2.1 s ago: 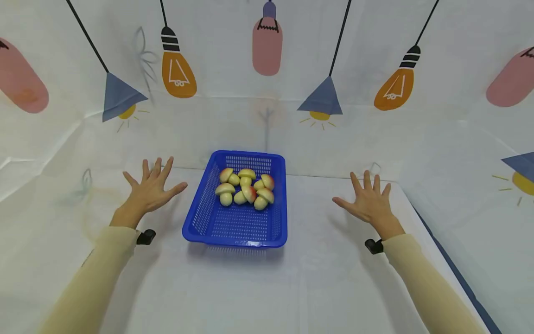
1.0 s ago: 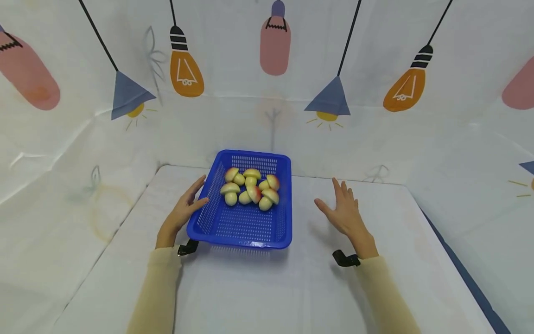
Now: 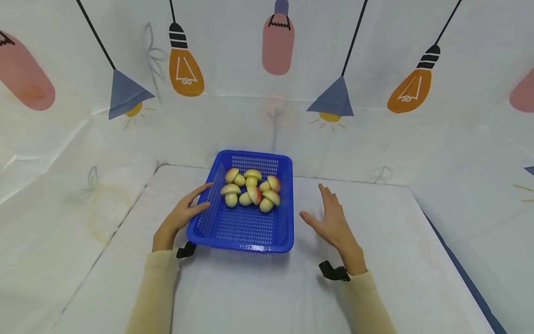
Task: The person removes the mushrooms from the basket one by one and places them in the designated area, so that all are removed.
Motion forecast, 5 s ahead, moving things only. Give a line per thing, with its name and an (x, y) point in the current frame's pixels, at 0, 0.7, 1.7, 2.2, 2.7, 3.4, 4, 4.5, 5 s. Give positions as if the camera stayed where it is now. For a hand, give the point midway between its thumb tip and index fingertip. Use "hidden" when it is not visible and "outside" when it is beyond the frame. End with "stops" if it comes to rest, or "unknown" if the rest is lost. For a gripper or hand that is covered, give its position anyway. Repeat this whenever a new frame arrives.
toy mushroom with yellow-red cap: (230, 194) (230, 194) (230, 194) (230, 194) (231, 194) (229, 195) (233, 191) (243, 186) (252, 184)
right hand: (314, 199) (285, 177) (230, 177) (224, 184) (228, 191) (228, 191) (231, 187) (241, 182) (251, 180)

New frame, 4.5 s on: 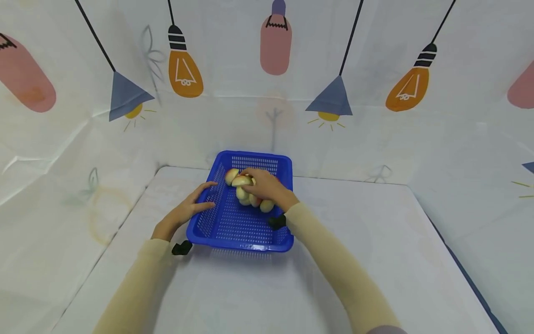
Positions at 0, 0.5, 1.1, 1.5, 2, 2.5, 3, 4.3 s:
toy mushroom with yellow-red cap: (242, 186) (251, 183) (261, 180) (272, 177) (286, 179) (299, 191) (304, 198) (303, 213)
right hand: (240, 182) (250, 180) (261, 177) (274, 172) (290, 174) (305, 186) (311, 195) (308, 208)

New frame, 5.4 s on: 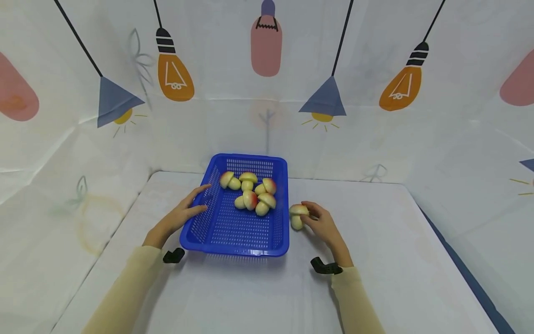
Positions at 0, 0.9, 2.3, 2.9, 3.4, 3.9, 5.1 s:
toy mushroom with yellow-red cap: (246, 200) (246, 200) (246, 200) (246, 200) (246, 200) (246, 200) (236, 198)
right hand: (303, 211) (303, 212) (301, 183) (282, 169) (264, 167) (251, 175) (232, 186)

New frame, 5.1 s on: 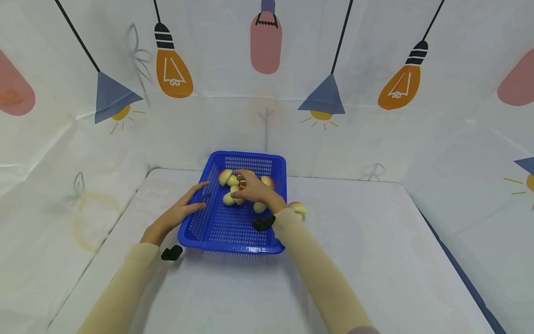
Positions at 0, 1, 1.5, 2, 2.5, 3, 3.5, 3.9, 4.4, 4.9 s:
toy mushroom with yellow-red cap: (234, 196) (222, 196) (221, 196) (221, 196) (221, 193) (223, 188) (233, 182) (247, 181) (262, 180) (268, 179)
right hand: (231, 183) (222, 192) (220, 193) (220, 192) (218, 188) (220, 184) (232, 177) (246, 176) (263, 176) (271, 175)

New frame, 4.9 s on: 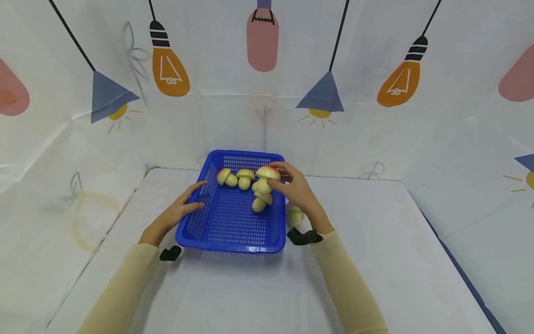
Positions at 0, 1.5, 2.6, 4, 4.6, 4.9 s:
toy mushroom with yellow-red cap: (266, 178) (290, 191) (307, 203) (315, 214) stops
right hand: (269, 174) (295, 185) (312, 199) (319, 210) stops

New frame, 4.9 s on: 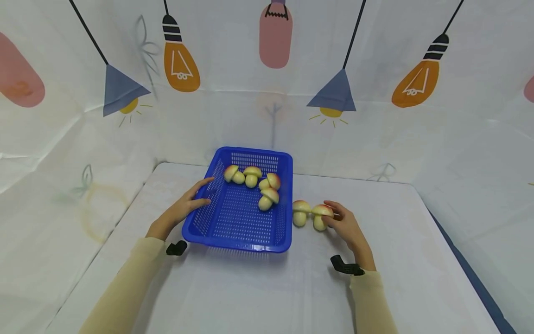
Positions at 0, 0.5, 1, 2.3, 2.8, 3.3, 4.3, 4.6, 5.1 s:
toy mushroom with yellow-red cap: (268, 199) (268, 199) (268, 199) (268, 199) (268, 199) (268, 199) (268, 199) (265, 198) (254, 197)
right hand: (326, 211) (326, 212) (329, 210) (324, 182) (299, 170) (276, 168) (255, 181) (253, 181) (245, 184)

